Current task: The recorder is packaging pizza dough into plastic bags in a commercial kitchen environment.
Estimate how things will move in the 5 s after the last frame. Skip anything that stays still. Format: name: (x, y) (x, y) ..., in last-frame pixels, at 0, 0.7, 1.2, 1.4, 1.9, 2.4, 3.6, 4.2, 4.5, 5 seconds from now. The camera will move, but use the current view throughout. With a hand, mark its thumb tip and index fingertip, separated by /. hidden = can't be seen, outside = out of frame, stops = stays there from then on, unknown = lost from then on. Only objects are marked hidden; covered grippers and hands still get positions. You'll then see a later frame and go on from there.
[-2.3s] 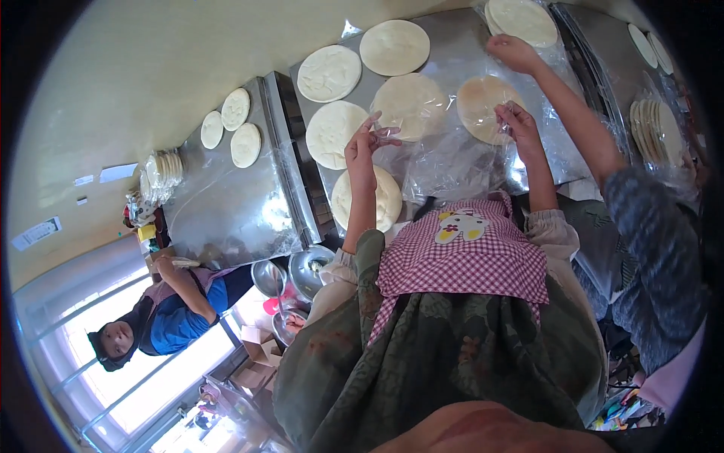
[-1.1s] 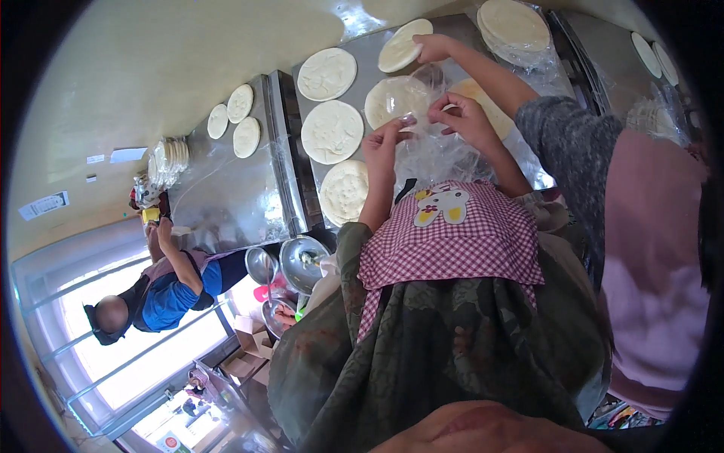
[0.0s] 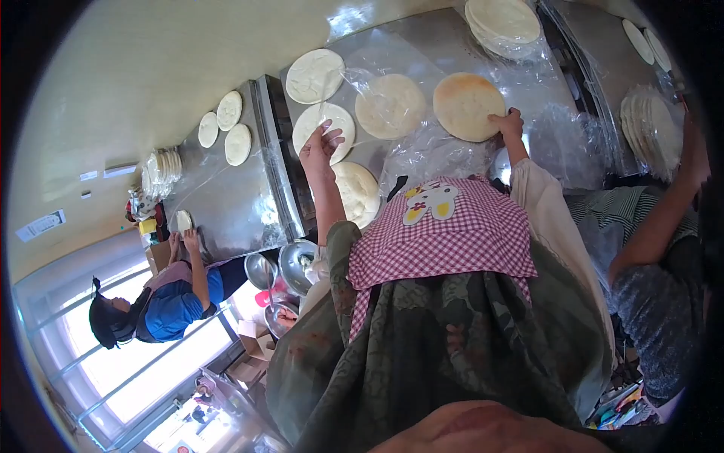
golden-browned pizza base: (468, 106) (509, 97) (574, 125) (510, 123) (452, 130) (421, 124) (456, 90) (461, 124) (424, 127) (436, 106)
clear plastic bag: (368, 96) (395, 62) (418, 64) (419, 84) (421, 67) (421, 63) (446, 69) (411, 79) (404, 73) (392, 54)
left hand: (320, 129)/(328, 125) (318, 74)/(327, 71) (373, 98)/(379, 95) (402, 121)/(408, 116) (393, 113)/(404, 104) (410, 89)/(420, 83) (407, 96)/(408, 85) (377, 94)/(376, 92) (387, 93)/(387, 87) (389, 104)/(389, 97)
right hand: (490, 116)/(513, 112) (526, 102)/(537, 95) (610, 145)/(617, 138) (563, 139)/(550, 132) (496, 133)/(481, 132) (464, 109)/(443, 109) (490, 91)/(477, 90) (494, 114)/(480, 114) (459, 109)/(449, 111) (470, 109)/(464, 106)

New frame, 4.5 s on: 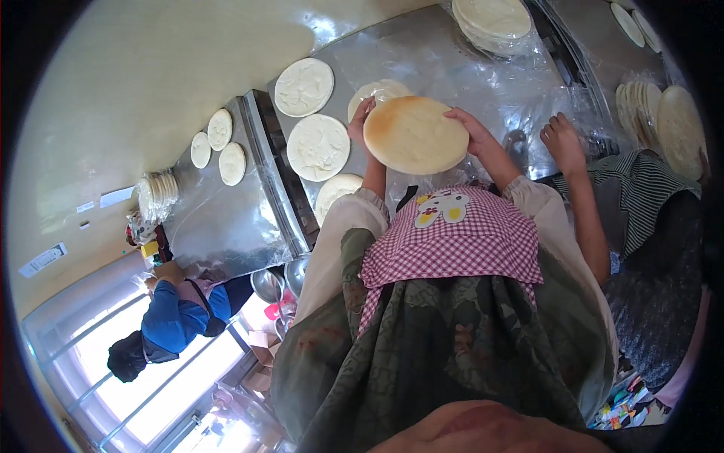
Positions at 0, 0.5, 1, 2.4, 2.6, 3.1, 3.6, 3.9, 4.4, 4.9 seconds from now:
golden-browned pizza base: (415, 134) (424, 111) (411, 106) (386, 116) (390, 113) (449, 79) (484, 0) (491, 28) stops
clear plastic bag: (390, 82) (376, 63) (406, 102) (389, 118) (391, 114) (443, 79) (490, 16) (495, 39) stops
left hand: (376, 105)/(375, 99) (380, 116)/(378, 108) (381, 129)/(363, 120) (358, 144)/(333, 135) (337, 132)/(315, 119) (367, 59)/(355, 42) (457, 42)/(455, 32) (403, 123)/(398, 106) (390, 185)/(376, 173) (385, 180)/(379, 173)
right hand: (449, 114)/(439, 117) (458, 111)/(452, 109) (443, 109)/(436, 105) (425, 78)/(428, 91) (429, 60)/(434, 75) (497, 9)/(490, 17) (553, 42)/(548, 43) (545, 71)/(541, 70) (446, 145)/(443, 126) (454, 132)/(454, 130)

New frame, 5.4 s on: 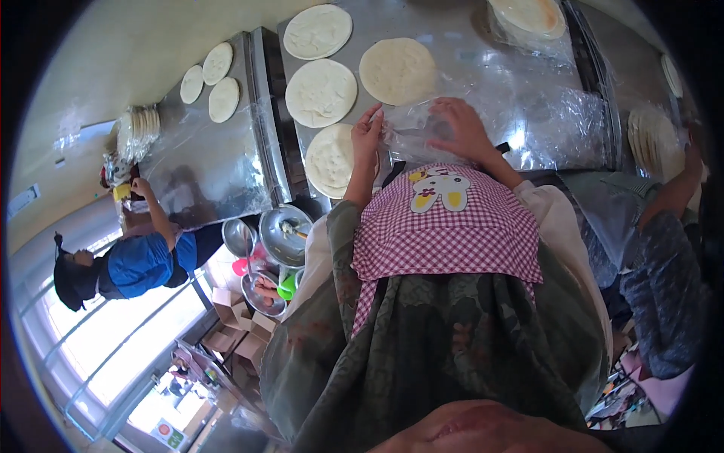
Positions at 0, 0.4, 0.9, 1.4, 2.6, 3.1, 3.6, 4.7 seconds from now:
clear plastic bag: (415, 129) (418, 121) (423, 112) (418, 110) (415, 121) (387, 106) (310, 97) (371, 91)
left hand: (380, 114)/(381, 107) (399, 117)/(391, 96) (417, 120)/(415, 110) (398, 109)/(403, 111) (366, 160)/(362, 142) (335, 135)/(327, 118) (295, 133)/(293, 119) (324, 110)/(325, 92)
right hand: (437, 131)/(438, 109) (435, 116)/(436, 112) (430, 114)/(432, 108) (431, 108)/(433, 104) (463, 75)/(460, 69) (443, 83)/(442, 75) (426, 75)/(432, 73) (397, 43)/(399, 34)

